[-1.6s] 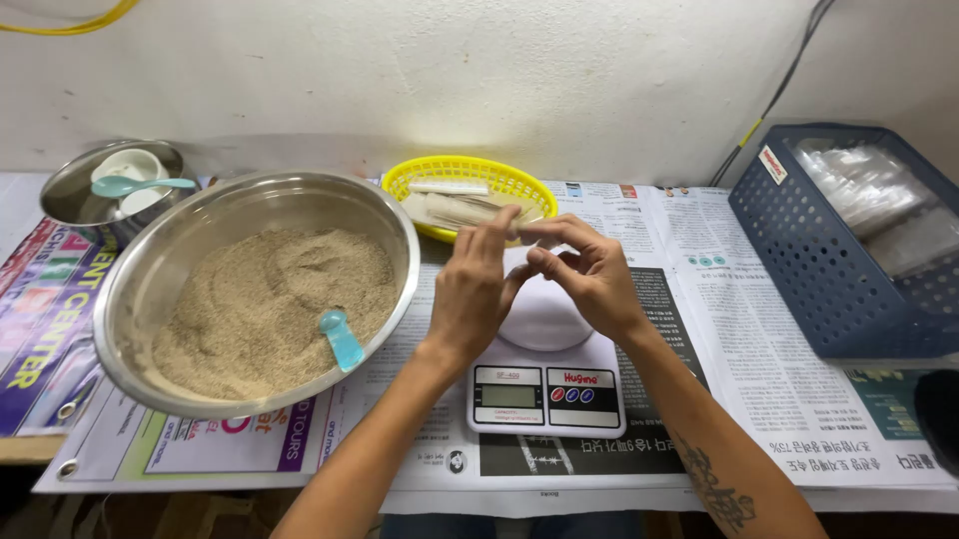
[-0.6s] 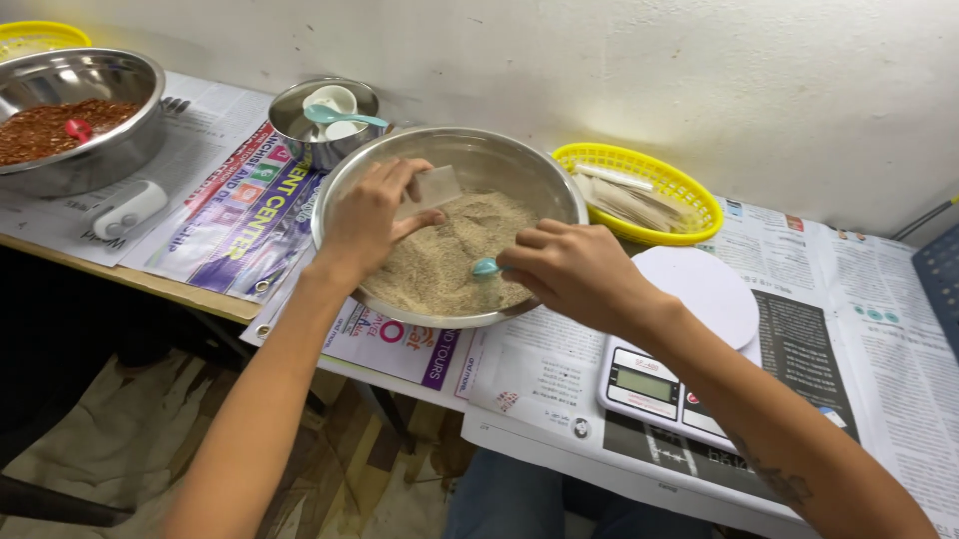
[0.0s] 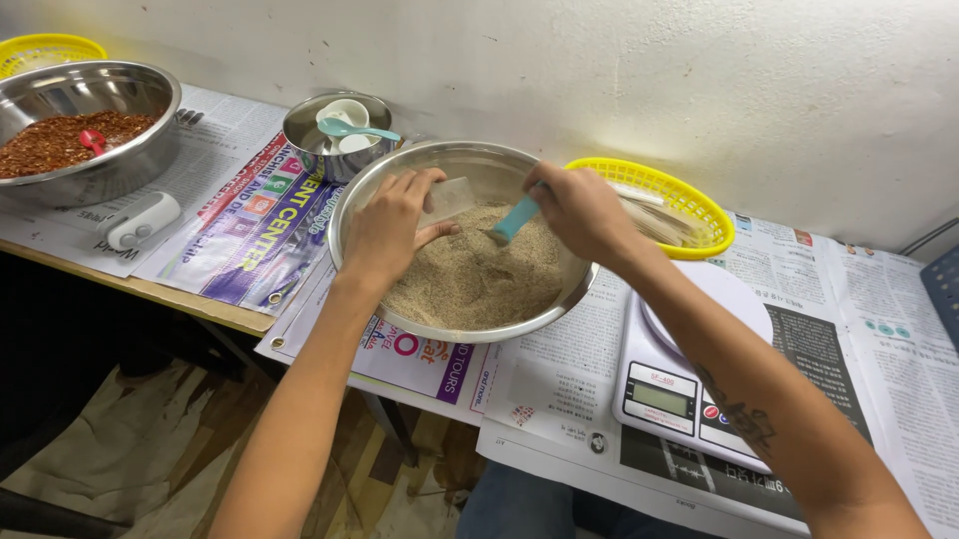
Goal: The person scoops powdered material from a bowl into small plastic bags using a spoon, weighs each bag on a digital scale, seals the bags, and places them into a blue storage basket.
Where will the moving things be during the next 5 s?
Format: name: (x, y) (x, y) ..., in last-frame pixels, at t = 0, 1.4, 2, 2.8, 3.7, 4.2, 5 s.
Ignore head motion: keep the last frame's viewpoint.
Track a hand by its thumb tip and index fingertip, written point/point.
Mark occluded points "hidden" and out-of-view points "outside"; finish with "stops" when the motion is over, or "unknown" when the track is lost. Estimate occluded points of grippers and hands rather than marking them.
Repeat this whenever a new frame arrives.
light blue measuring spoon: (515, 219) (539, 194) (519, 199) (537, 205) (527, 300) stops
small clear plastic bag: (448, 198) (448, 206) (460, 211) (429, 206) (476, 193) (520, 179) (607, 212)
left hand: (463, 226)/(442, 179) (461, 228)/(441, 184) (471, 238)/(453, 186) (427, 175)/(454, 190) (474, 139)/(476, 151) (520, 217)/(515, 196) (594, 224)/(591, 214)
right hand: (536, 189)/(531, 191) (589, 189)/(586, 186) (565, 182)/(565, 178) (587, 203)/(571, 198) (477, 233)/(481, 244) (524, 200)/(522, 192) (600, 229)/(603, 214)

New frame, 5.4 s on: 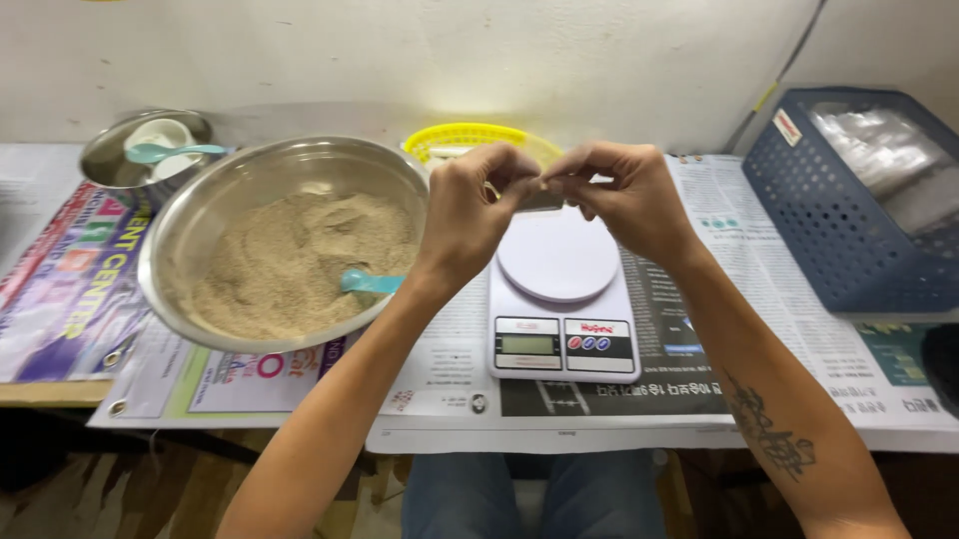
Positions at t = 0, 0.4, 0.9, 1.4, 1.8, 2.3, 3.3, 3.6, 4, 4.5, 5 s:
small clear plastic bag: (539, 183) (586, 227) (586, 224) (573, 231) (561, 226) (563, 238) stops
left hand: (547, 183)/(537, 172) (573, 234)/(561, 215) (565, 251)/(557, 210) (558, 234)/(549, 198) (540, 227)/(537, 204) (538, 234)/(533, 213) (534, 229)/(535, 219) (536, 234)/(539, 225) (537, 237)/(540, 228) (532, 232)/(537, 224) (527, 234)/(530, 224)
right hand: (546, 187)/(546, 171) (588, 227)/(586, 217) (596, 214)/(594, 205) (580, 234)/(580, 223) (571, 211)/(566, 204) (574, 223)/(595, 210) (588, 262)/(588, 265) (575, 377)/(574, 346) (570, 378)/(572, 342) (575, 378)/(578, 343) (584, 367)/(591, 331)

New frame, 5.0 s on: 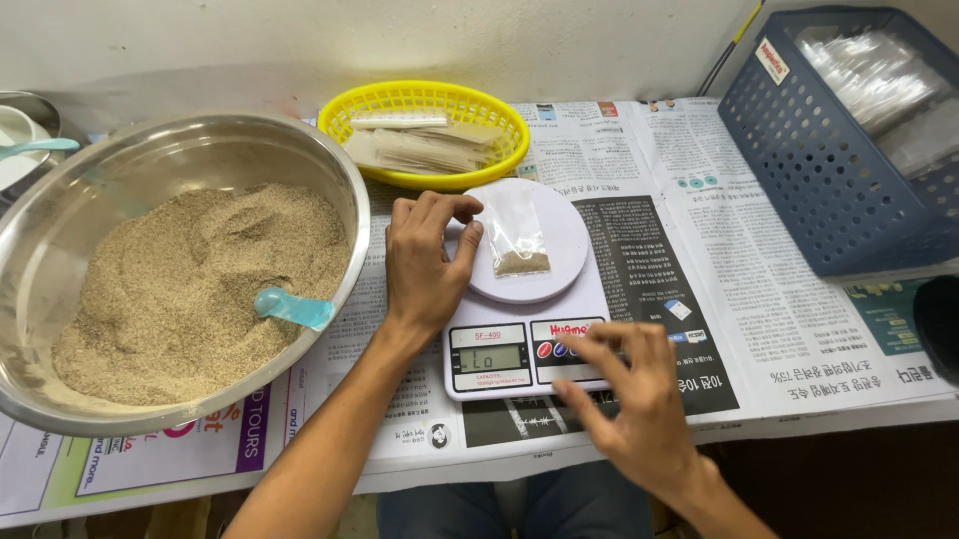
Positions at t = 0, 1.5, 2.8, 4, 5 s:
small clear plastic bag: (518, 240) (926, 90) outside hidden hidden
left hand: (477, 224)/(480, 211) (818, 132)/(811, 108) (851, 192)/(855, 164) (633, 24)/(608, 42) (426, 188)/(421, 154)
right hand: (556, 383)/(562, 338) (895, 92)/(914, 93) outside/(944, 187) (703, 65)/(717, 86) (482, 135)/(476, 133)

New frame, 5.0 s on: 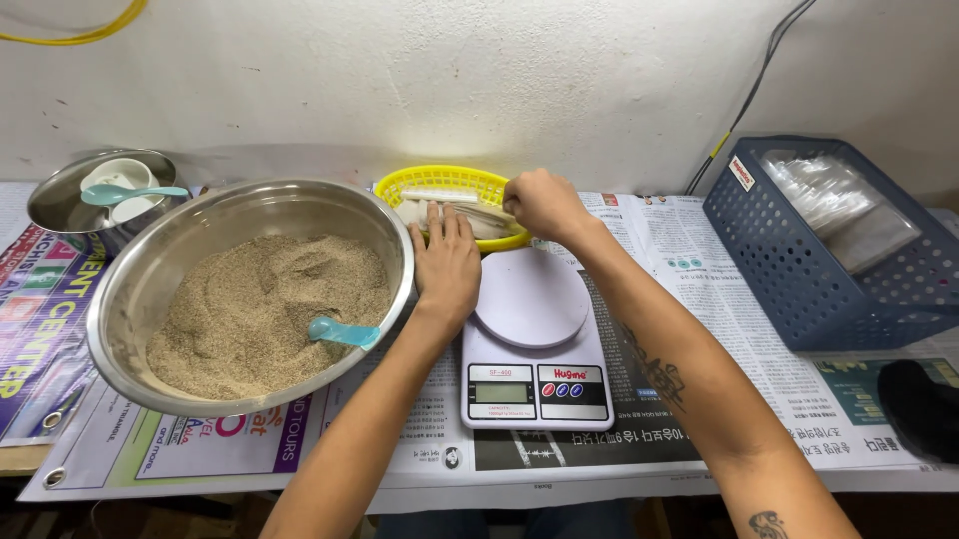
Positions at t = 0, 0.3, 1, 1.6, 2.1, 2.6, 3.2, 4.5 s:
small clear plastic bag: (487, 214) (509, 204) (517, 238) (515, 237) (521, 241) (523, 244) (511, 253) (293, 291)
left hand: (460, 243)/(458, 217) (511, 237)/(491, 173) (511, 243)/(506, 256) (497, 239)/(501, 247) (506, 248)/(512, 242) (515, 279)/(514, 224) (512, 273)/(513, 224) (323, 316)/(289, 276)
right hand: (508, 206)/(503, 205) (522, 196)/(516, 178) (524, 242)/(538, 212) (529, 234)/(541, 219) (524, 237)/(517, 247) (528, 235)/(509, 252) (517, 246)/(509, 269) (382, 347)/(369, 342)

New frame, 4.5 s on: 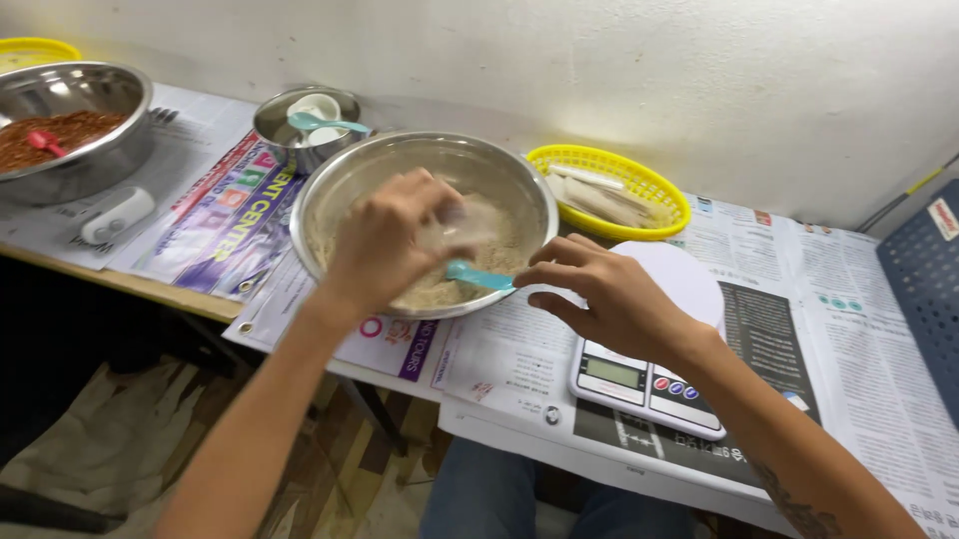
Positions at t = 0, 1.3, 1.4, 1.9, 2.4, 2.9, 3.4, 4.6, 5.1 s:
light blue measuring spoon: (479, 277) (484, 204) (486, 196) (480, 203) (504, 186) (498, 168) (493, 166) (500, 220) (500, 279)
small clear plastic bag: (458, 229) (413, 192) (411, 191) (418, 203) (417, 201) (414, 201) (413, 198) (379, 202) (522, 212)
left hand: (479, 256)/(461, 215) (415, 215)/(403, 179) (418, 209)/(402, 181) (428, 224)/(411, 193) (425, 229)/(406, 196) (431, 229)/(403, 197) (430, 227)/(401, 195) (381, 149)/(415, 171) (533, 158)/(585, 167)
right hand: (530, 295)/(519, 287) (503, 196)/(516, 181) (504, 190)/(516, 171) (492, 198)/(500, 181) (519, 187)/(526, 173) (525, 165)/(524, 164) (520, 167)/(516, 166) (525, 209)/(529, 212) (543, 232)/(546, 212)

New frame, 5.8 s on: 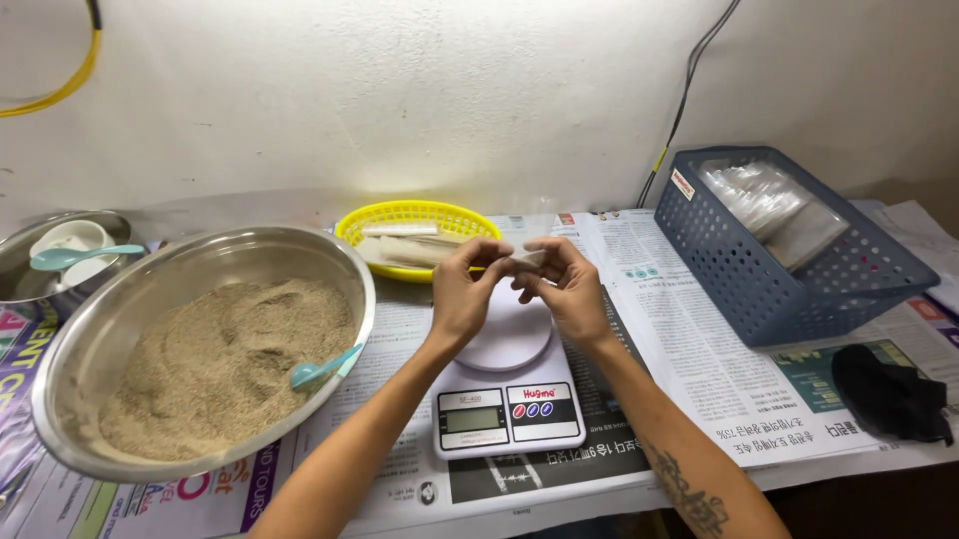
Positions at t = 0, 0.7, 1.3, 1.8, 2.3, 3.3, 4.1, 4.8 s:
small clear plastic bag: (521, 258) (514, 263) (501, 286) (504, 283) (506, 295) (854, 193) (801, 237) hidden
left hand: (514, 257)/(509, 245) (503, 282)/(498, 274) (493, 278)/(491, 276) (501, 289)/(496, 282) (505, 295)/(500, 293) (740, 221)/(734, 236) (772, 244)/(768, 240) (760, 112)/(753, 128)
right hand: (511, 277)/(523, 248) (516, 265)/(513, 274) (507, 291)/(512, 279) (504, 295)/(511, 274) (509, 284)/(508, 280) (849, 193)/(852, 197) (816, 232)/(821, 219) (817, 155)/(806, 198)

